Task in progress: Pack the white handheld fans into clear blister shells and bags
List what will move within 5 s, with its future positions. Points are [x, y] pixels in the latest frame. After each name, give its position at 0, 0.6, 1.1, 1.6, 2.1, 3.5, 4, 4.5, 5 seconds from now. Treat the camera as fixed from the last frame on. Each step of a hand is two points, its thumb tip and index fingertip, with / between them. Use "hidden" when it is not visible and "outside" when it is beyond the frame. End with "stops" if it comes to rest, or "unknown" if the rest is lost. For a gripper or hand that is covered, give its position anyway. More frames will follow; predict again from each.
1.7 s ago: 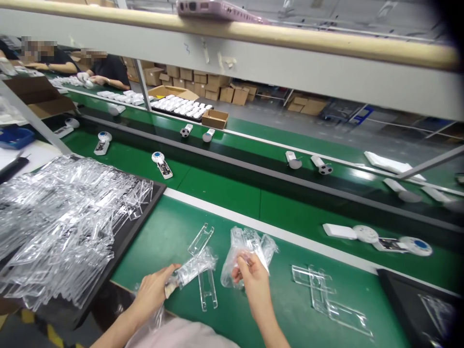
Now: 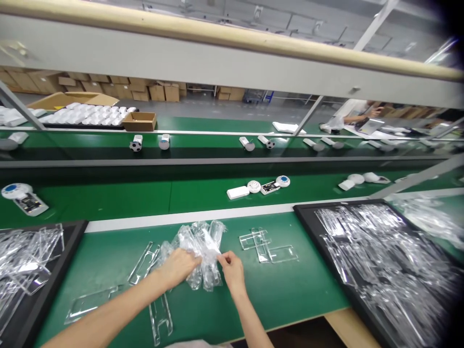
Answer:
bunch of clear plastic bags: [173, 259] [157, 276] [148, 298] [167, 275] [174, 251] [173, 253] [134, 316] [151, 301] [119, 320]
clear plastic bag: hidden [203, 267] [198, 272] [209, 273] [211, 282] [214, 266] [202, 282] hidden hidden
left hand: [189, 263]/[200, 262] [174, 243]/[174, 248] [163, 257]/[162, 261] [180, 257]/[197, 241] [184, 249]/[193, 251] [186, 231]/[183, 234] [157, 283]/[165, 251] [153, 296]/[154, 292] [112, 314]/[114, 297]
right hand: [219, 255]/[221, 261] [220, 255]/[222, 264] [201, 253]/[197, 252] [213, 249]/[207, 248] [229, 268]/[228, 276] [204, 242]/[201, 247] [200, 255]/[200, 263] [190, 236]/[185, 237] [190, 246]/[188, 254]

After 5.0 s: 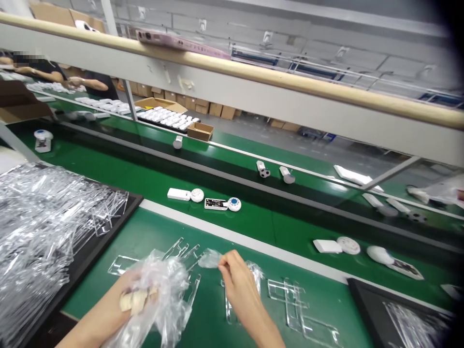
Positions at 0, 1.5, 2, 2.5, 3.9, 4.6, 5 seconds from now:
white handheld fan with blue centre: [223, 204] [223, 204] [223, 204] [188, 197] [145, 234] stops
white handheld fan with blue centre: [186, 194] [186, 194] [186, 194] [186, 194] [168, 195] [197, 203] [193, 195]
clear plastic shell: [125, 265] [122, 266] [145, 223] hidden [166, 235] [196, 217] [199, 212]
right hand: [226, 264]/[222, 271] [134, 268]/[112, 274] [154, 225]/[149, 221] [181, 194]/[179, 183] [163, 229]/[172, 206] [195, 224]/[211, 204] [202, 213]/[208, 196]

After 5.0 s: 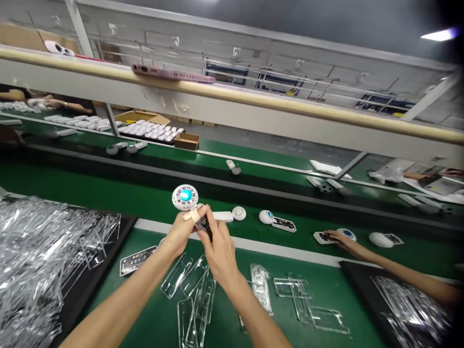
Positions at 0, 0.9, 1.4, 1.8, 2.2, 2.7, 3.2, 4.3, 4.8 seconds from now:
white handheld fan with blue centre: [193, 209] [164, 189] stops
white handheld fan with blue centre: [231, 215] [231, 215] [229, 199] [248, 210] [251, 209] [244, 209] [240, 211] [229, 233] [228, 207]
white handheld fan with blue centre: [277, 221] [277, 221] [277, 221] [277, 221] [277, 221] [277, 221] [277, 221] [277, 221] [195, 198]
clear plastic shell: hidden hidden [249, 253] [236, 227] [242, 226] [238, 225] [239, 226] [240, 241] hidden
left hand: [208, 208]/[210, 209] [190, 193]/[180, 181] [219, 185]/[219, 190] [228, 196]/[227, 197] [232, 193]/[234, 196] [228, 194]/[231, 195] [232, 197]/[231, 195] [238, 230]/[234, 224] [213, 198]/[206, 197]

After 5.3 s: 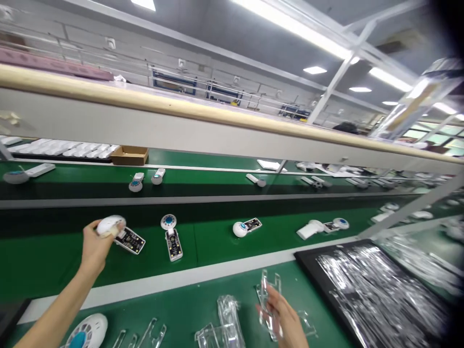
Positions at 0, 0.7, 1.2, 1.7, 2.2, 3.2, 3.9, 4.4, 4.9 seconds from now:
white handheld fan with blue centre: [167, 247] [229, 263] [224, 278] [191, 256] [3, 247] stops
white handheld fan with blue centre: [246, 227] [246, 227] [246, 227] [246, 227] [229, 229] [282, 271] [248, 231] [143, 229] [143, 229]
white handheld fan with blue centre: [335, 225] [335, 225] [335, 225] [335, 225] [335, 225] [335, 225] [335, 225] [311, 231] [312, 240]
clear plastic shell: [270, 304] [237, 280] [254, 295] [224, 270] hidden hidden hidden hidden hidden
clear plastic shell: [271, 315] [271, 315] [271, 315] [272, 306] [272, 296] [269, 283] [239, 245] hidden hidden
clear plastic shell: [305, 324] [305, 324] [305, 324] [305, 324] [305, 324] [305, 324] [300, 333] [299, 299] [298, 272]
right hand: [270, 291]/[264, 283] [236, 287]/[238, 263] [266, 282]/[250, 277] [258, 285]/[256, 287] [275, 288]/[261, 279] [258, 287]/[254, 262] [289, 302]/[284, 302] unknown

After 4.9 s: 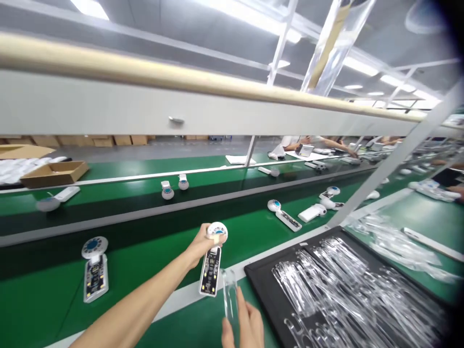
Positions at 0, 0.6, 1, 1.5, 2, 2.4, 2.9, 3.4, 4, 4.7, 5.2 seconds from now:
white handheld fan with blue centre: hidden hidden hidden hidden outside hidden hidden hidden outside [66, 269] outside
white handheld fan with blue centre: [213, 257] [137, 304] [109, 310] [81, 278] [47, 277] stops
clear plastic shell: [230, 298] [158, 322] [135, 331] [75, 302] hidden hidden hidden hidden hidden hidden hidden
left hand: [228, 236]/[219, 227] [136, 275]/[153, 261] [94, 328]/[110, 298] [82, 264]/[83, 269] outside outside unknown
right hand: [231, 316]/[241, 285] outside/[169, 305] [155, 300]/[146, 305] outside outside outside unknown

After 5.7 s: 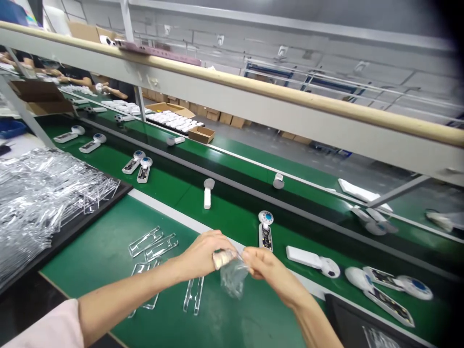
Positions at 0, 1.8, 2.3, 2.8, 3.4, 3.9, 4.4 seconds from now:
white handheld fan with football pattern: [312, 261] [312, 261] [285, 228] [319, 217] [331, 225] [258, 223] [236, 188]
clear plastic shell: hidden hidden hidden [285, 287] [256, 252] [243, 252] [213, 202]
left hand: [235, 258]/[247, 259] [241, 201]/[234, 198] [282, 252]/[283, 236] [273, 225]/[273, 213] [257, 214]/[260, 206] [249, 238]/[243, 231] [227, 194]/[219, 186]

